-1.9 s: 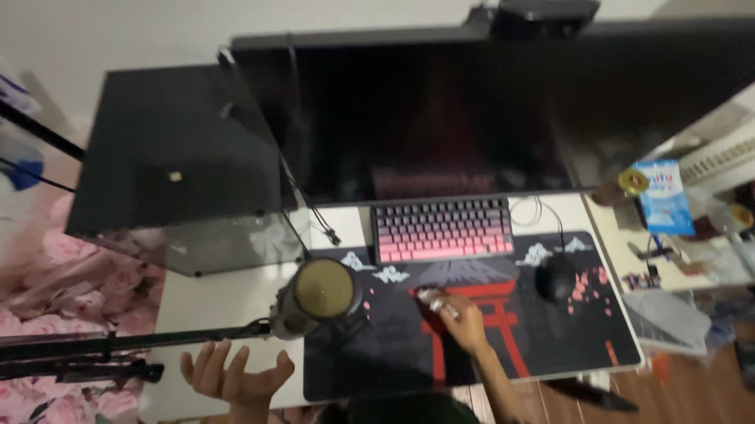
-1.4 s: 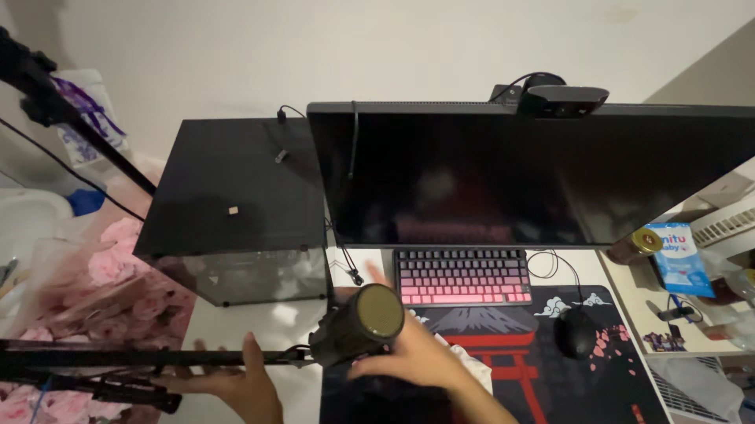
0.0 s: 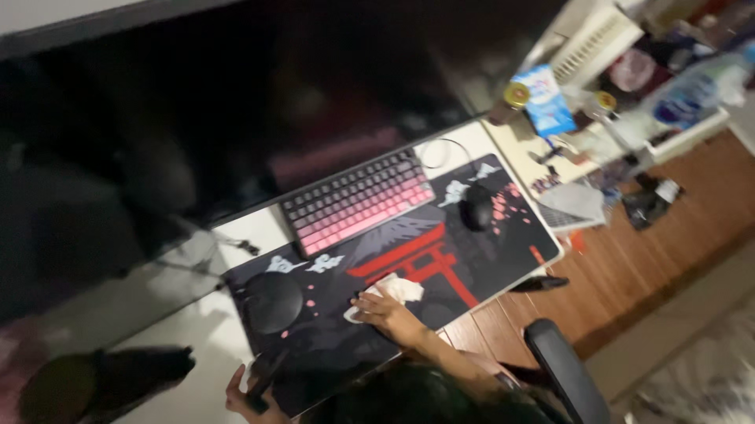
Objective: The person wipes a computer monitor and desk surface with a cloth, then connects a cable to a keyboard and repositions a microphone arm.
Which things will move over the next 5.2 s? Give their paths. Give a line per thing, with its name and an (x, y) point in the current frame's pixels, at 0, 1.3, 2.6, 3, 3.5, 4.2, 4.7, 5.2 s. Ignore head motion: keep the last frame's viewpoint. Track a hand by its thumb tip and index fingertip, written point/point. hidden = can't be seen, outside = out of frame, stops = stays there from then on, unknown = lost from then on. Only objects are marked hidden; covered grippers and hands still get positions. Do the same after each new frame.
black gooseneck phone stand: (264, 347) hidden (251, 377) stops
small crumpled white wipe: (395, 291) (435, 298) (419, 303) (394, 301) stops
crumpled white wipe: hidden hidden (466, 241) (457, 259) (441, 221) (437, 243) stops
wide white wipe sheet: hidden hidden hidden hidden (445, 295) (464, 302) (473, 292) (479, 289)
left hand: (264, 370)/(245, 380) (446, 295)/(430, 266) (420, 278)/(419, 278) (465, 263)/(456, 257) (454, 290)/(430, 295) (473, 322)/(444, 333) (491, 300)/(469, 303) (490, 323)/(478, 330)
right hand: (370, 323)/(354, 316) (543, 269)/(538, 257) (483, 225)/(483, 224) (475, 259)/(464, 247) (469, 234)/(454, 226) (464, 280)/(463, 281) (482, 297)/(465, 294) (478, 263)/(469, 267)

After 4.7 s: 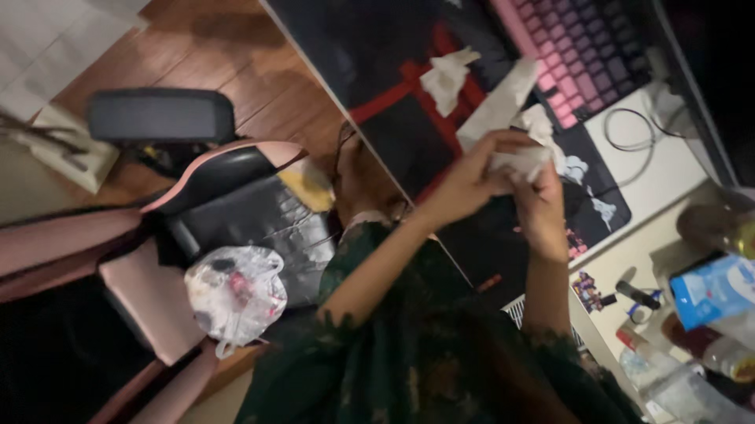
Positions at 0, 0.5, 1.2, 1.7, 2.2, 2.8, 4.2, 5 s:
long folded white wipe: (501, 104) (501, 104) (501, 104) (501, 104) (514, 119) (564, 156) hidden hidden
wide white wipe sheet: (519, 163) (503, 182) (474, 197) (461, 160) (493, 62) (511, 70) hidden hidden
pink and black gaming chair: (242, 230) (242, 230) (242, 230) (242, 230) (242, 230) hidden (230, 284) (231, 305)
left hand: (513, 184)/(523, 142) (462, 189)/(465, 162) (426, 152)/(434, 133) (453, 157)/(470, 127) (484, 85)/(486, 61) (538, 160)/(543, 158) (455, 367)/(464, 365) (463, 364)/(469, 355)
right hand: (509, 176)/(514, 150) (535, 187)/(531, 175) (524, 197)/(527, 177) (466, 198)/(467, 186) (520, 147)/(547, 123) (558, 229)/(581, 214) (309, 419)/outside unknown

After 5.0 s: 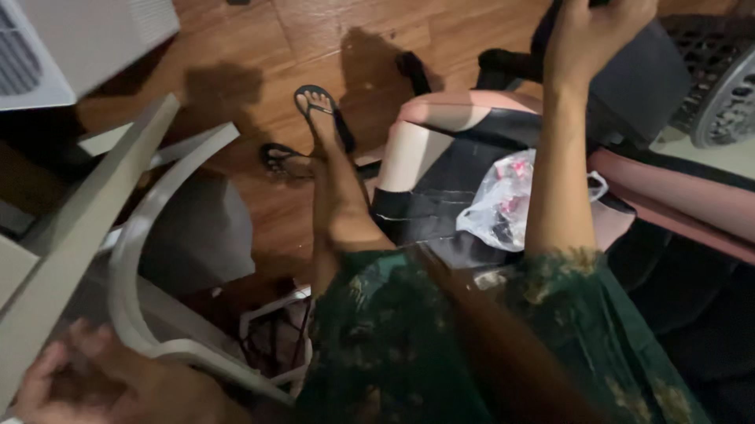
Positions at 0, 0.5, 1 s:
pink and black gaming chair: (485, 213) (495, 200) (478, 240)
left hand: (99, 335)/(75, 350) (109, 335)/(90, 337) (148, 320)/(120, 319)

